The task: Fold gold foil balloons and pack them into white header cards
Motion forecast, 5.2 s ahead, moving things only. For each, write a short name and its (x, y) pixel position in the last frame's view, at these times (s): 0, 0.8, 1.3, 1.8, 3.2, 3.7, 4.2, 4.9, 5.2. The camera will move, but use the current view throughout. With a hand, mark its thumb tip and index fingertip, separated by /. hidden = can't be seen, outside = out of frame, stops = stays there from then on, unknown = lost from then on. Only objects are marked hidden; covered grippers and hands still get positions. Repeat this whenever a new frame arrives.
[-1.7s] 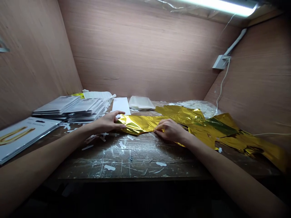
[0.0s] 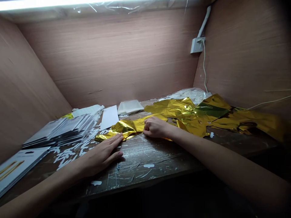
gold foil balloon: (134, 127) (136, 126) (131, 129) (129, 130) (124, 134) (122, 130) (126, 133) (121, 134) (119, 137)
left hand: (121, 153)/(124, 136) (127, 135)/(135, 127) (123, 146)/(129, 139) (118, 143)/(124, 143) (116, 139)/(116, 128) (108, 130)/(108, 127) (112, 132)/(111, 127) (111, 139)/(112, 132) (113, 144)/(112, 135)
right hand: (145, 130)/(149, 135) (145, 131)/(148, 135) (145, 131)/(148, 134) (134, 139)/(136, 132) (133, 134)/(132, 137) (133, 133)/(131, 136) unknown

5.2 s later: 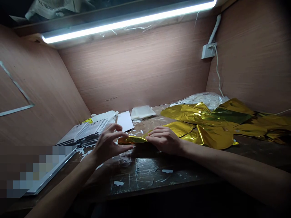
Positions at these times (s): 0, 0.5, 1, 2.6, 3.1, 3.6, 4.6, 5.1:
gold foil balloon: (137, 140) (144, 139) (143, 139) (148, 136) (149, 129) (150, 136) (144, 140) (142, 140)
left hand: (133, 146)/(131, 138) (141, 148)/(143, 150) (136, 148)/(136, 149) (137, 154)/(140, 155) (138, 154)/(141, 155) (137, 151)/(142, 153) (137, 151)/(139, 154) (134, 152)/(140, 150)
right hand: (151, 140)/(147, 143) (147, 145)/(147, 148) (151, 142)/(151, 148) (165, 111)/(161, 116) (158, 118)/(160, 119) (161, 126)/(163, 126) (158, 137)/(149, 138) (152, 141)/(147, 140)

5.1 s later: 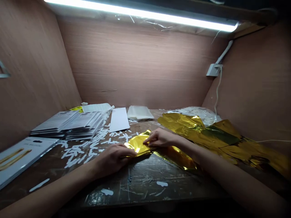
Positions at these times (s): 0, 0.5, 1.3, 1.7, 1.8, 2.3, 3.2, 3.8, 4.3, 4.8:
gold foil balloon: (139, 144) (141, 144) (149, 141) (151, 143) (151, 143) (152, 144) (152, 150) (144, 141) (145, 149) (143, 150)
left hand: (128, 157)/(136, 156) (130, 155)/(136, 151) (155, 138)/(149, 135) (150, 135)/(149, 135) (150, 137)/(151, 137) (146, 143)/(154, 138) (142, 153)/(157, 144) (142, 159)/(158, 160) (139, 155)/(145, 159) (141, 141)/(142, 145)
right hand: (148, 147)/(143, 144) (151, 146)/(144, 144) (153, 139)/(156, 139) (152, 140)/(156, 138) (152, 140)/(156, 138) (152, 140)/(155, 139) (152, 137)/(152, 136) (150, 138)/(144, 131) (149, 146)/(148, 149) (147, 149)/(146, 152)

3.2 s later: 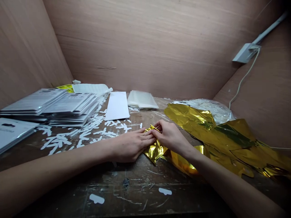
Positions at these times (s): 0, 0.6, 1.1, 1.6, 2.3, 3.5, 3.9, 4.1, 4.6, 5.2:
gold foil balloon: (154, 147) (146, 136) (146, 146) (143, 146) (146, 145) (149, 137) (157, 124) (166, 115) (140, 147) (137, 147)
white header card: (117, 105) (117, 105) (117, 105) (117, 105) (117, 105) (117, 104) (117, 101) (129, 118) (132, 126) (130, 132)
left hand: (142, 149)/(162, 141) (141, 158)/(161, 162) (138, 154)/(146, 160) (141, 135)/(143, 140) (136, 139)/(147, 140) (115, 117)/(115, 123) (112, 107)/(112, 110) (129, 136)/(129, 144) (146, 159)/(148, 145) (129, 153)/(138, 143)
right hand: (155, 130)/(155, 129) (153, 134)/(146, 124) (151, 141)/(149, 145) (149, 145)/(147, 149) (165, 147)/(149, 152) (158, 138)/(148, 141) (164, 128)/(157, 127) (170, 121)/(167, 118) (144, 154)/(141, 154) (143, 153)/(138, 153)

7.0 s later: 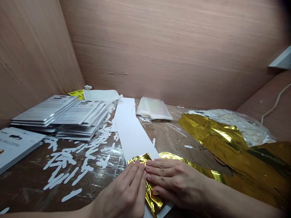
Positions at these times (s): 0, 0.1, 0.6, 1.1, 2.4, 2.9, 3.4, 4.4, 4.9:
gold foil balloon: (149, 183) (149, 183) (152, 183) (153, 189) hidden hidden hidden hidden hidden
white header card: (140, 154) (140, 154) (141, 155) (157, 165) (155, 155) (154, 147) (159, 160) (188, 119) (167, 156)
clear plastic sleeve: hidden hidden hidden hidden hidden hidden (169, 112) (153, 97) (152, 105)
left hand: (141, 191)/(149, 173) (141, 193)/(148, 174) (150, 209)/(149, 172) outside/(153, 175) (145, 138)/(143, 138) (142, 140)/(138, 140) (141, 156)/(140, 153) (157, 95)/(154, 96) (152, 125)/(147, 116)
right hand: (155, 194)/(141, 181) (155, 196)/(141, 186) (146, 145)/(138, 134) (154, 144)/(151, 147) (160, 139)/(162, 133) (167, 143)/(171, 153) (174, 153)/(185, 163) (198, 121)/(196, 131) (180, 146)/(186, 155)

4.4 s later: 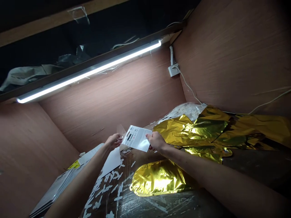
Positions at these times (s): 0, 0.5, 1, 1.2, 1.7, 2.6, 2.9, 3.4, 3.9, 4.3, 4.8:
white header card: (137, 138) (133, 170) (131, 164) (135, 173) (133, 166) (134, 165) (133, 157) (132, 157) (130, 153) (123, 155) (123, 155)
clear plastic sleeve: (122, 136) (110, 146) (100, 150) (100, 152) (105, 152) (107, 149) (112, 158) (126, 167) (130, 167) (120, 157) (120, 157)
left hand: (123, 133)/(124, 134) (117, 156)/(115, 152) (108, 161)/(106, 160) (110, 161)/(111, 159) (110, 165)/(107, 167) (113, 161)/(114, 157) (115, 161)/(118, 156) (119, 165)/(122, 159) (115, 162)/(121, 160) (113, 160)/(117, 159) (112, 160)/(115, 158)
right hand: (144, 136)/(146, 141) (137, 158)/(144, 161) (133, 154)/(143, 159) (134, 161)/(145, 164) (133, 157)/(145, 160) (135, 154)/(145, 158) (135, 148)/(144, 154) (135, 148)/(143, 155) (134, 151)/(142, 156) (130, 154)/(136, 160) (132, 152)/(138, 160)

